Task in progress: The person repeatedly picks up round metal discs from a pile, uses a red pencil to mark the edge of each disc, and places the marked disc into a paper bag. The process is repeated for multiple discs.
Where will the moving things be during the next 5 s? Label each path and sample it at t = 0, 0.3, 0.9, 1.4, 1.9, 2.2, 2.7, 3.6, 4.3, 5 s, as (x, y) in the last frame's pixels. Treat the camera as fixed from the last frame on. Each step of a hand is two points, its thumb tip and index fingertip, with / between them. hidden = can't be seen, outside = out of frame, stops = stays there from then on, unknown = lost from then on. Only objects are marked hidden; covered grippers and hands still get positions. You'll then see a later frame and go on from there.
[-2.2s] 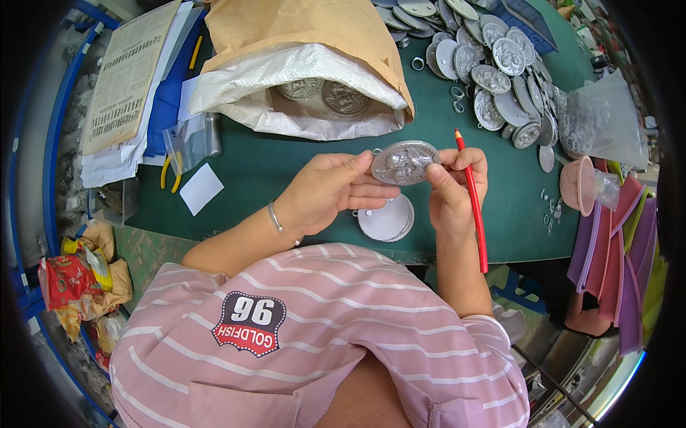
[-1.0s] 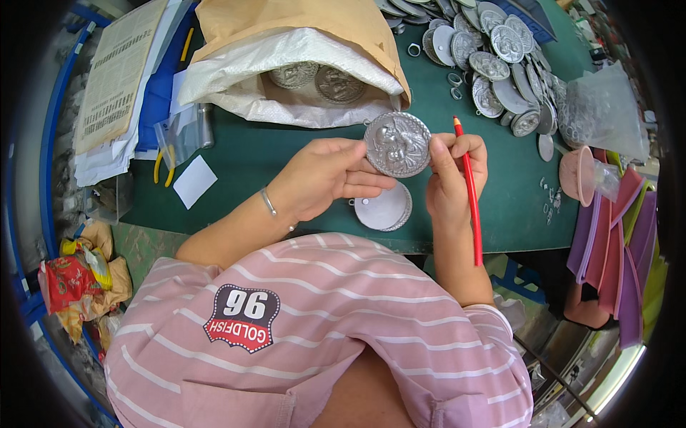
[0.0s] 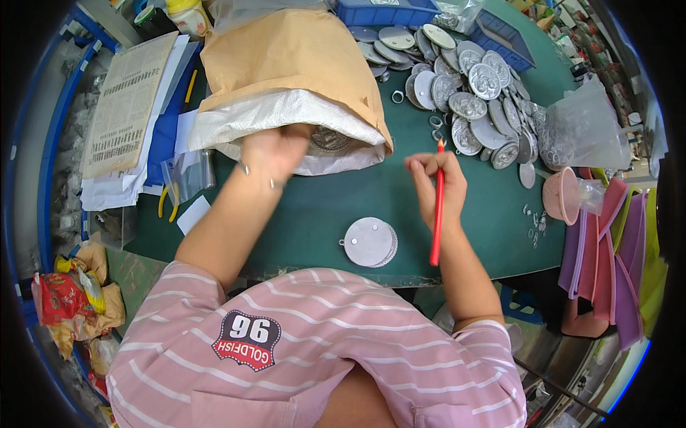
red pencil: (439, 202) (417, 113) (465, 220) (428, 242) (453, 239) (446, 226) (453, 218) (449, 216) (405, 238) (438, 237)
round embossed metal disc: (424, 89) (422, 85) (405, 177) (385, 207) (362, 206) (362, 209) (361, 203) (367, 200) (366, 205) (373, 204)
left hand: (271, 86)/(285, 79) (310, 110)/(316, 103) (390, 197)/(387, 169) (375, 211)/(380, 199) (357, 211)/(355, 203) (354, 212)/(355, 204) (359, 209)/(357, 200) (362, 205)/(366, 196) (363, 207)/(361, 182) (353, 209)/(357, 199)
right hand: (417, 162)/(429, 170) (414, 101)/(429, 90) (433, 176)/(453, 187) (391, 213)/(420, 219) (411, 202)/(403, 203) (392, 199)/(395, 210) (398, 197)/(400, 210) (401, 185)/(399, 195) (370, 212)/(384, 204) (397, 210)/(420, 200)

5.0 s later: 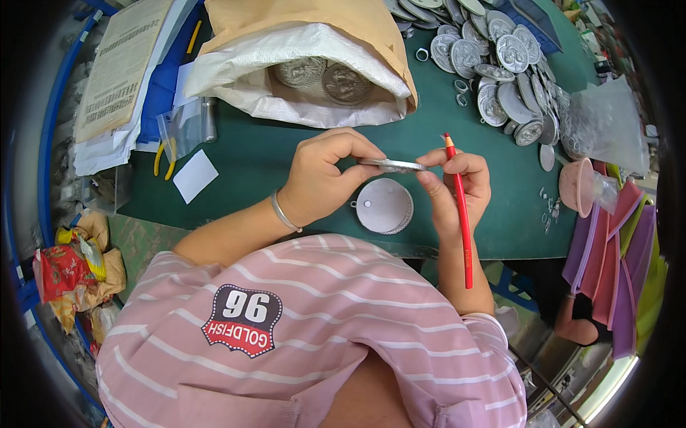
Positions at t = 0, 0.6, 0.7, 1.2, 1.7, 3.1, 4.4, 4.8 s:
red pencil: (462, 210) (466, 188) (512, 154) outside (510, 22) (501, 111) (442, 225) (447, 218)
round embossed metal disc: (392, 165) (401, 159) (444, 118) outside outside stops
round embossed metal disc: (494, 72) (494, 72) (494, 72) (494, 72) (494, 72) (495, 67) (392, 174) (392, 183)
left hand: (370, 169)/(377, 158) (382, 155)/(380, 125) (376, 143)/(372, 116) (366, 144)/(365, 127) (369, 148)/(370, 133) (372, 143)/(374, 137) (387, 181)/(392, 168) (389, 181)/(393, 167)
right hand: (419, 174)/(446, 166) (418, 153)/(435, 148) (463, 110)/(479, 111) outside (479, 6)/outside (501, 75)/(503, 73) (407, 183)/(434, 178) (410, 178)/(431, 166)

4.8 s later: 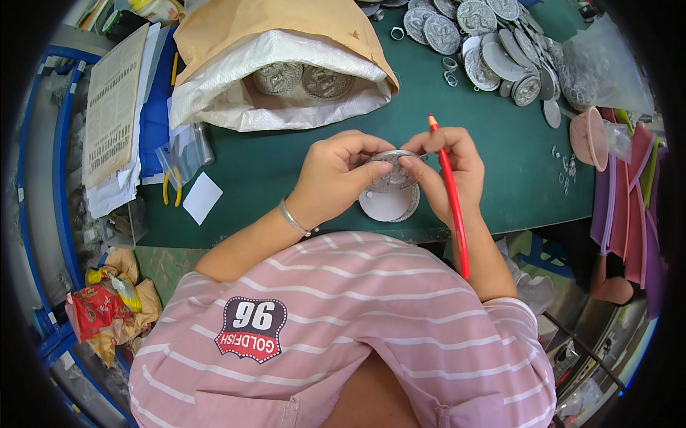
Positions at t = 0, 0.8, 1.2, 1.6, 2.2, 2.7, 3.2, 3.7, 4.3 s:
red pencil: (452, 196) (452, 177) (456, 181) (448, 179) (452, 178) (471, 164) (468, 151) (458, 154) (461, 153)
round embossed metal disc: (390, 170) (380, 155) (377, 141) (368, 140) (372, 141) (368, 143) (369, 143) (368, 143) (376, 139)
left hand: (386, 168)/(389, 154) (369, 154)/(367, 140) (365, 160)/(370, 162) (363, 159)/(367, 159) (363, 156)/(365, 154) (363, 146)/(362, 138) (363, 144)/(361, 139) (373, 145)/(367, 141) (379, 144)/(374, 137)
right hand: (406, 161)/(425, 145) (401, 149)/(414, 124) (403, 158)/(433, 126) (398, 156)/(420, 125) (406, 146)/(425, 118) (418, 130)/(413, 139) (409, 130)/(410, 143) (413, 124)/(408, 134) (423, 122)/(417, 129)

